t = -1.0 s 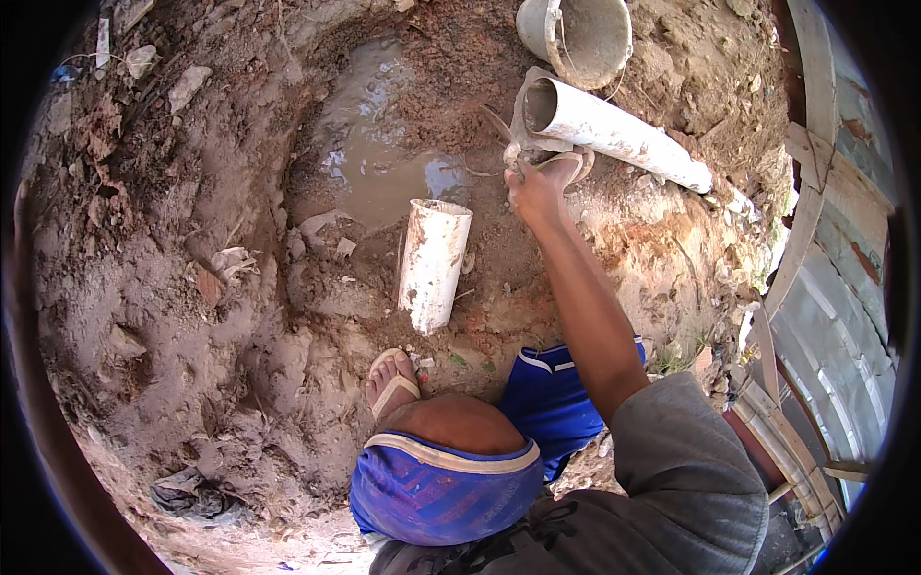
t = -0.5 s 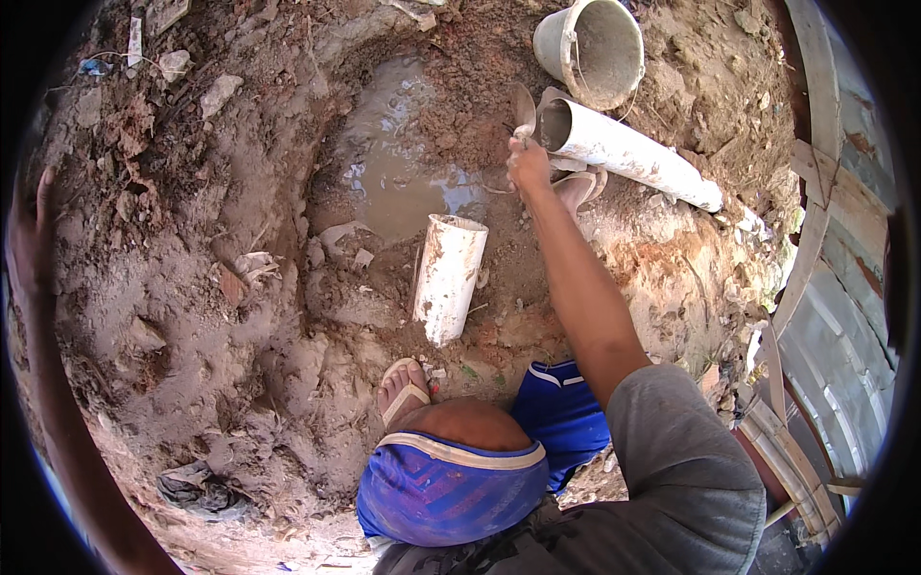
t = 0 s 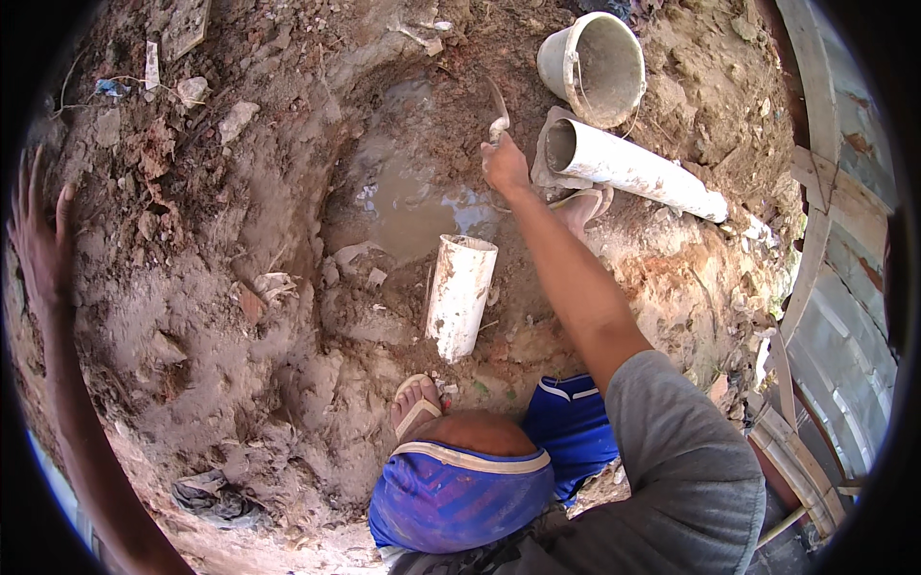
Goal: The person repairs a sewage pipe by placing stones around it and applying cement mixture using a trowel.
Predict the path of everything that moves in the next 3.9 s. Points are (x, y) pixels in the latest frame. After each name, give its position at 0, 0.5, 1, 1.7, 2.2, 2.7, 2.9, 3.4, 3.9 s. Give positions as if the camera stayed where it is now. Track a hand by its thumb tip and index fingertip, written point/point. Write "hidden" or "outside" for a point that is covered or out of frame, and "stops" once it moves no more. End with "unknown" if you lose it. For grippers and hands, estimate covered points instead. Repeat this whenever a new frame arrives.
metal trowel: (502, 116) (521, 93) (513, 90) (485, 100) (478, 112) (486, 123) (542, 121) (516, 78) (502, 96)
right hand: (487, 146)/(503, 138) (505, 119)/(516, 121) (506, 124)/(515, 114) (508, 122)/(510, 118) (484, 141)/(496, 127) (481, 151)/(493, 139) (503, 138)/(512, 139) (502, 113)/(520, 98) (496, 127)/(508, 102)

